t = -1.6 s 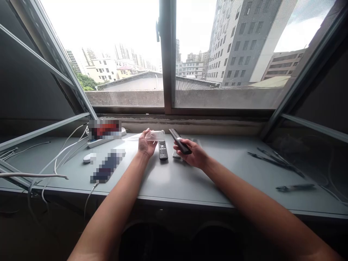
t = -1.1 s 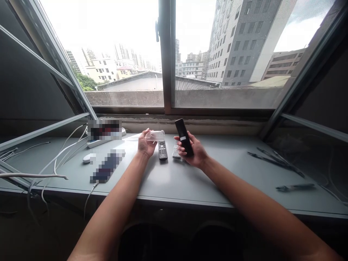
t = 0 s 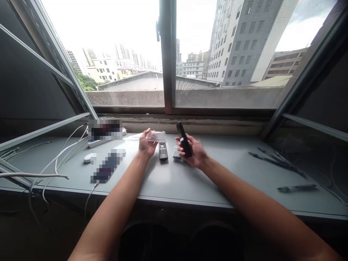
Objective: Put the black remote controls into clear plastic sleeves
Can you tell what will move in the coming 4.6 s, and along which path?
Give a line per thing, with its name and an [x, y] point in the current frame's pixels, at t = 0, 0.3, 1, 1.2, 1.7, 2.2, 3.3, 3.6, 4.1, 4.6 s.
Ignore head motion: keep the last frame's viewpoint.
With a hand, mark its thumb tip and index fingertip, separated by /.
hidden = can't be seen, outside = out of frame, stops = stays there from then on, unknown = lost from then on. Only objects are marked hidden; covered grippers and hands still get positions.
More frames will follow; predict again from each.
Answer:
black remote control: [184, 139] [180, 141] [181, 140] [178, 147] [177, 150] [176, 140] [175, 152] [175, 150] [175, 147] [167, 138]
clear plastic sleeve: [154, 136] [154, 136] [154, 135] [153, 135] [153, 134] [154, 134] [151, 134] [156, 136] [163, 134] [159, 130]
left hand: [151, 129]/[149, 131] [151, 130]/[149, 131] [149, 129]/[149, 130] [148, 129]/[148, 130] [149, 128]/[151, 130] [150, 129]/[153, 130] [159, 129]/[162, 130] [164, 133]/[169, 131] [167, 133]/[170, 131] [160, 129]/[159, 125]
right hand: [183, 136]/[180, 137] [175, 144]/[176, 139] [177, 141]/[177, 142] [174, 142]/[175, 147] [177, 140]/[174, 147] [173, 146]/[175, 136] [175, 145]/[166, 150] [176, 143]/[167, 145] [177, 140]/[173, 143] [173, 144]/[173, 146]

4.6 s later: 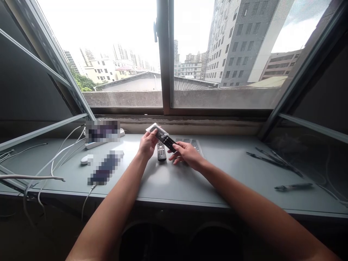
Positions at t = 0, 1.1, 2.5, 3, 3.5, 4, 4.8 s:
clear plastic sleeve: [158, 131] [160, 134] [164, 142] [165, 141] stops
left hand: [158, 130]/[157, 126] [160, 131]/[159, 132] [160, 135]/[161, 128] [163, 136]/[170, 131] [160, 134]/[164, 130] [160, 131]/[159, 128] [164, 133]/[167, 133]
right hand: [172, 145]/[171, 147] [170, 147]/[169, 140] [174, 157]/[169, 143] [169, 158]/[164, 143] [175, 151]/[171, 139] [174, 142]/[173, 137] [167, 155]/[168, 158]

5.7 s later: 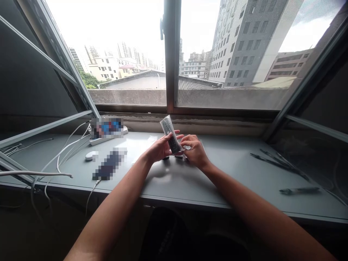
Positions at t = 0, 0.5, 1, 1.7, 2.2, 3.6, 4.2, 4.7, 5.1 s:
black remote control: [171, 136] [170, 135] [168, 134] [176, 140] [173, 150] [170, 150] stops
clear plastic sleeve: [171, 136] [170, 134] [167, 134] [176, 140] [173, 148] [170, 149] stops
black remote control: [166, 157] [166, 157] [166, 157] [166, 157] [165, 147] [162, 145] [161, 150] stops
clear plastic sleeve: hidden hidden hidden hidden hidden hidden [153, 134] [169, 131] [162, 131]
left hand: [172, 134]/[179, 132] [170, 132]/[177, 130] [171, 134]/[175, 131] [167, 138]/[167, 136] [166, 148]/[170, 142] [168, 141]/[167, 138] [164, 139]/[160, 132] [173, 134]/[169, 125] [160, 126]/[163, 126]
right hand: [179, 146]/[176, 148] [179, 145]/[175, 145] [178, 140]/[179, 132] [179, 142]/[176, 140] [170, 160]/[170, 153] [173, 153]/[172, 149] [173, 152]/[173, 150] [172, 149]/[176, 135] [179, 141]/[179, 142]

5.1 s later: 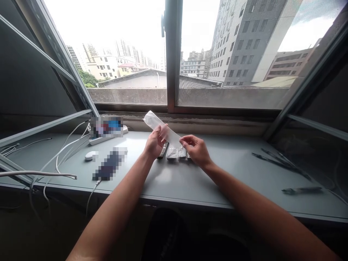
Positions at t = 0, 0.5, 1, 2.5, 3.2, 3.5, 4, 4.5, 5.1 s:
black remote control: [163, 150] [163, 150] [163, 150] [163, 150] [163, 150] [163, 150] [163, 150] [162, 149] [163, 163]
clear plastic sleeve: [163, 130] [172, 138] [170, 138] [160, 133] [157, 133] [156, 135] [159, 132] [149, 132] [151, 132]
left hand: [161, 125]/[164, 125] [175, 136]/[177, 137] [174, 135]/[176, 136] [158, 126]/[164, 125] [143, 128]/[151, 124] [136, 130]/[146, 125] [168, 129]/[171, 128] [150, 126]/[149, 127] [152, 126]/[151, 126]
right hand: [180, 140]/[180, 141] [181, 143]/[176, 138] [179, 143]/[175, 140] [173, 149]/[169, 140] [173, 150]/[169, 141] [174, 149]/[169, 141] [181, 139]/[172, 133] [164, 166]/[158, 153] [163, 168]/[159, 158]

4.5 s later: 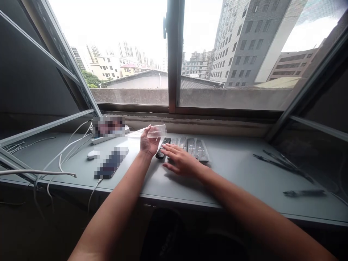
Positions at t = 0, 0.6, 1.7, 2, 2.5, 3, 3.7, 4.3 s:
black remote control: [163, 149] [164, 162] [183, 142] [189, 136] [185, 138] [182, 139] [187, 143] [186, 143]
left hand: [151, 126]/[150, 127] [154, 126]/[152, 126] [151, 125]/[150, 126] [155, 126]/[153, 127] [155, 127]/[153, 128] stops

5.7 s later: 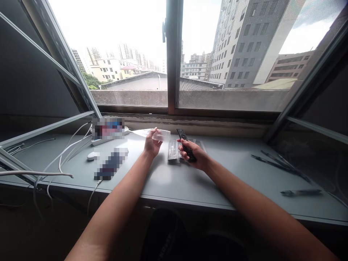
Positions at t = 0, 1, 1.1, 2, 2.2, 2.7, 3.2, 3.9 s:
black remote control: [186, 145] [184, 142] [183, 142] [183, 141] [185, 141] [186, 135] [176, 140] [175, 146]
right hand: [181, 140]/[180, 141] [186, 137]/[181, 139] [187, 136]/[182, 139] [187, 136]/[183, 139] [189, 136]/[183, 138] [182, 140]/[185, 137] [175, 146]/[173, 141] [176, 145]/[175, 139]

